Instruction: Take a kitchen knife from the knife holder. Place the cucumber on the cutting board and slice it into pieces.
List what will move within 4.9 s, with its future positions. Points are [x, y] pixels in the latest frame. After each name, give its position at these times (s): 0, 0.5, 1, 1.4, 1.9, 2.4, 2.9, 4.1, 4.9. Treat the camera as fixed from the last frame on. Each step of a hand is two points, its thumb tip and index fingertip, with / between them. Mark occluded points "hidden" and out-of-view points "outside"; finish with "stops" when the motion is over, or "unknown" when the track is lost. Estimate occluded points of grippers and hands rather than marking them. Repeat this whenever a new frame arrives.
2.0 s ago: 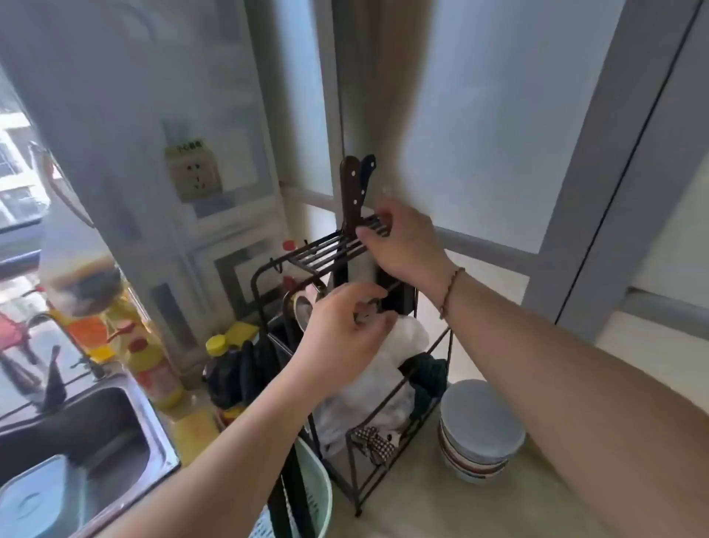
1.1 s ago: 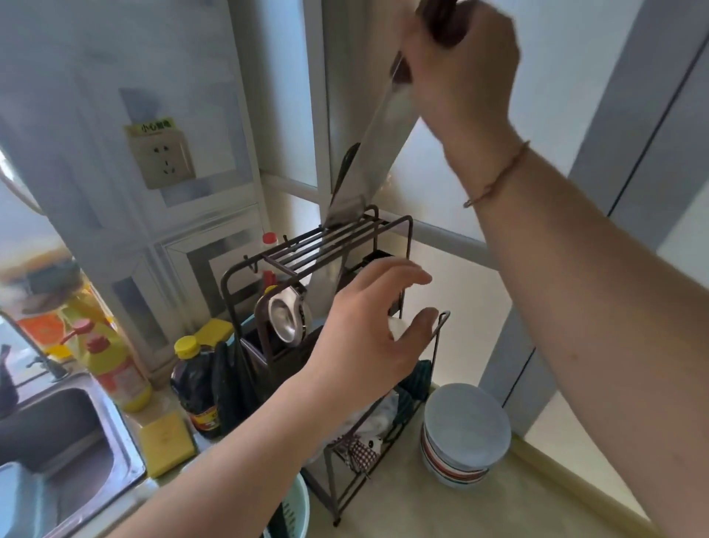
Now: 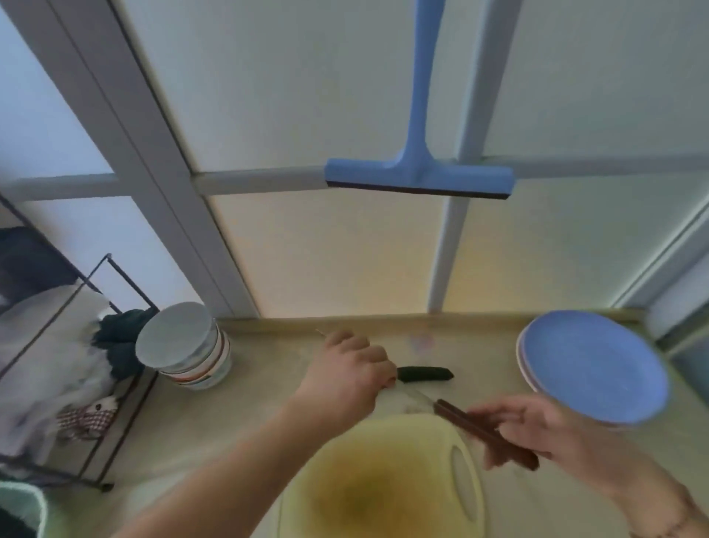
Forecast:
cleaver with brown wooden handle: [423, 399] [491, 434] [492, 441] [458, 476] [442, 495] [474, 489] [475, 473] [472, 471] [467, 471]
long dark green cucumber: [408, 374] [408, 374] [371, 387] [328, 472] [333, 468] [374, 466] [395, 471] [401, 464] [399, 466]
left hand: [375, 380]/[386, 381] [387, 383]/[382, 343] [357, 420]/[363, 393] [324, 506]/[322, 475] [375, 507]/[374, 438] [409, 498]/[438, 459] [416, 512]/[444, 461] [417, 484]/[442, 464] [423, 486]/[445, 467]
right hand: [494, 432]/[464, 422] [498, 479]/[532, 516] [509, 455]/[509, 499] [475, 503]/outside [462, 527]/outside [492, 517]/outside [497, 506]/outside [498, 503]/outside [491, 505]/outside

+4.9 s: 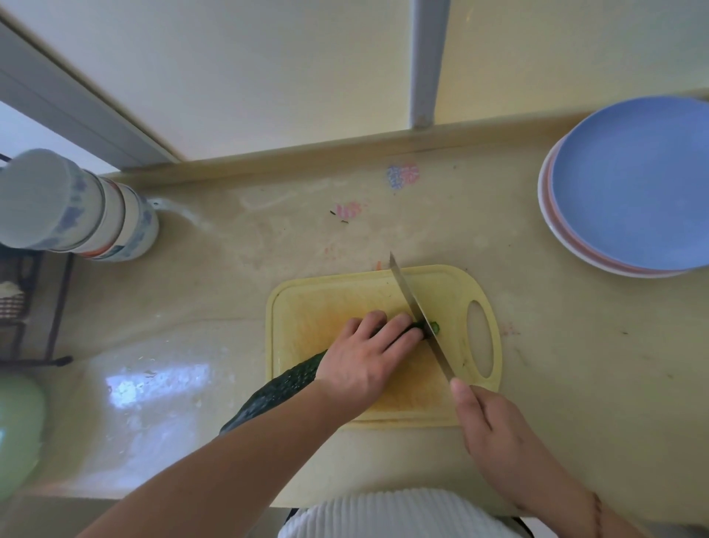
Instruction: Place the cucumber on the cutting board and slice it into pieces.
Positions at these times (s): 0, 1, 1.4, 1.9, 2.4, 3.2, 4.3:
cleaver with brown wooden handle: [432, 342] [426, 339] [433, 341] [424, 344] [428, 339] [418, 345] [409, 334]
right hand: [454, 384]/[473, 428] [448, 380]/[468, 424] [458, 385]/[478, 431] [447, 389]/[467, 430] [451, 378]/[471, 424] [443, 386]/[463, 430] [434, 375]/[455, 417]

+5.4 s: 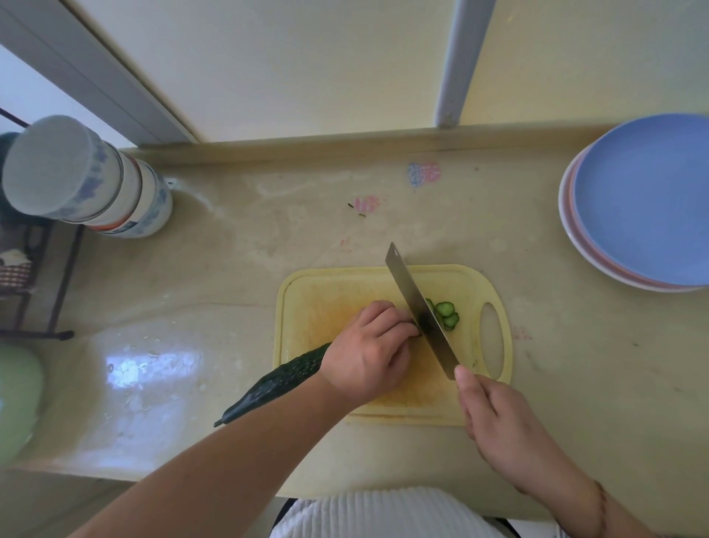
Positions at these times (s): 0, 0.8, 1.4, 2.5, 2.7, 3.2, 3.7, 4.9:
right hand: [459, 371]/[477, 416] [454, 374]/[473, 418] [461, 390]/[481, 436] [444, 382]/[461, 425] [451, 368]/[467, 414] [455, 390]/[473, 438] [454, 375]/[475, 421] [450, 385]/[476, 429]

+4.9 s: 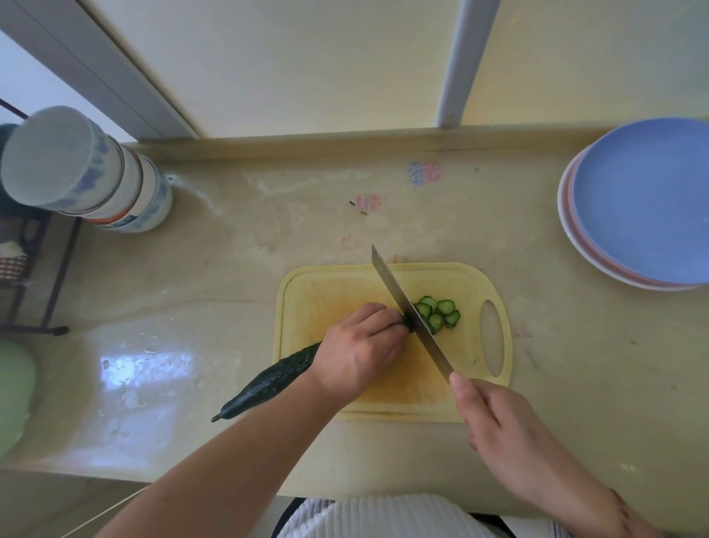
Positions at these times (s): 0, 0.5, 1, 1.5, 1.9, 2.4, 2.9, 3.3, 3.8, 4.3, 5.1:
cleaver with brown wooden handle: [424, 335] [414, 330] [417, 332] [418, 337] [410, 328] [432, 334] [448, 334] [466, 358] [479, 365] [480, 341] [464, 351]
long dark green cucumber: [305, 361] [304, 362] [300, 363] [301, 363] [300, 363] [300, 368] [339, 350] [339, 350] [339, 350] [315, 363] [313, 366]
pile of cucumber slices: [438, 313] [438, 313] [438, 313] [438, 313] [438, 313] [438, 313] [445, 309] [451, 306] [437, 291] stops
left hand: [400, 328]/[402, 327] [400, 328]/[403, 326] [390, 331]/[401, 325] [394, 329]/[402, 327] [392, 330]/[403, 324] [390, 339]/[381, 331] [459, 350]/[466, 334] [458, 330]/[454, 321] [403, 250]/[404, 239] [373, 348]/[363, 323] [367, 347]/[361, 323]
right hand: [453, 379]/[478, 424] [440, 368]/[459, 412] [450, 375]/[474, 422] [451, 384]/[478, 429] [439, 366]/[459, 410] [465, 392]/[492, 421] [482, 395]/[492, 373] [500, 385]/[523, 396] [560, 417]/[561, 423] [537, 374]/[553, 412] [511, 379]/[520, 421]

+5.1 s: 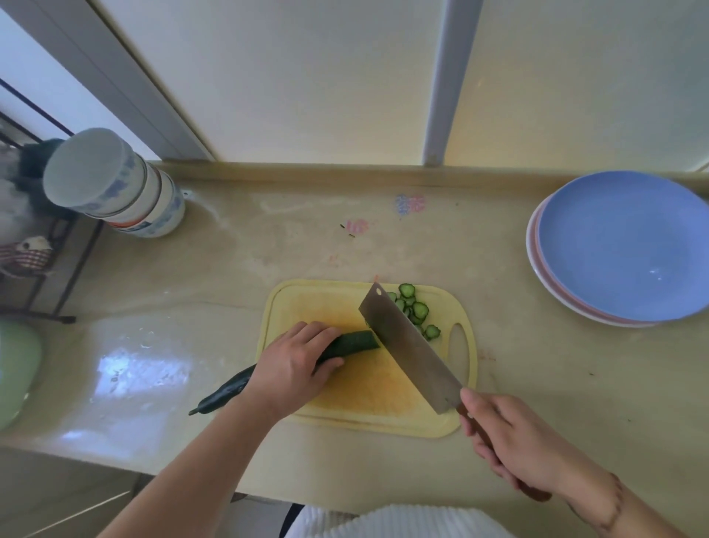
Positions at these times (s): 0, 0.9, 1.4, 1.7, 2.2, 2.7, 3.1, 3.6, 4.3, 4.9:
cleaver with brown wooden handle: [423, 364] [412, 365] [399, 368] [399, 367] [396, 364] [397, 354] [391, 361] [397, 355] [387, 363] [394, 357]
left hand: [340, 356]/[338, 335] [339, 351]/[349, 328] [363, 349]/[376, 336] [364, 350]/[377, 340] [363, 347]/[377, 340] stops
right hand: [460, 391]/[470, 435] [447, 397]/[461, 442] [419, 407]/[438, 455] [417, 413]/[443, 459] [410, 405]/[442, 453] [416, 392]/[437, 445] [410, 407]/[440, 450] [416, 393]/[431, 444] [404, 408]/[436, 460] [412, 394]/[429, 450]

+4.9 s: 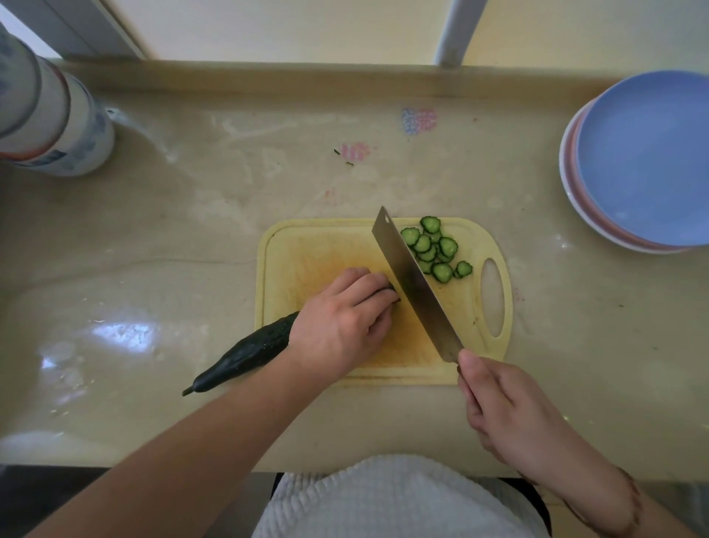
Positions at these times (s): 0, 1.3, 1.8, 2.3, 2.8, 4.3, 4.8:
cleaver with brown wooden handle: [429, 308] [415, 312] [414, 303] [408, 308] [419, 312] [579, 339] [578, 330]
left hand: [385, 299]/[391, 292] [381, 294]/[386, 293] [382, 296]/[383, 296] [380, 296]/[384, 296] [381, 303]/[381, 305] [445, 264]/[443, 257] [468, 344]/[489, 340]
right hand: [462, 351]/[478, 407] [451, 366]/[479, 412] [445, 345]/[466, 396] [443, 353]/[466, 405] [451, 359]/[476, 406] [630, 422]/[638, 424] [618, 405]/[621, 426]

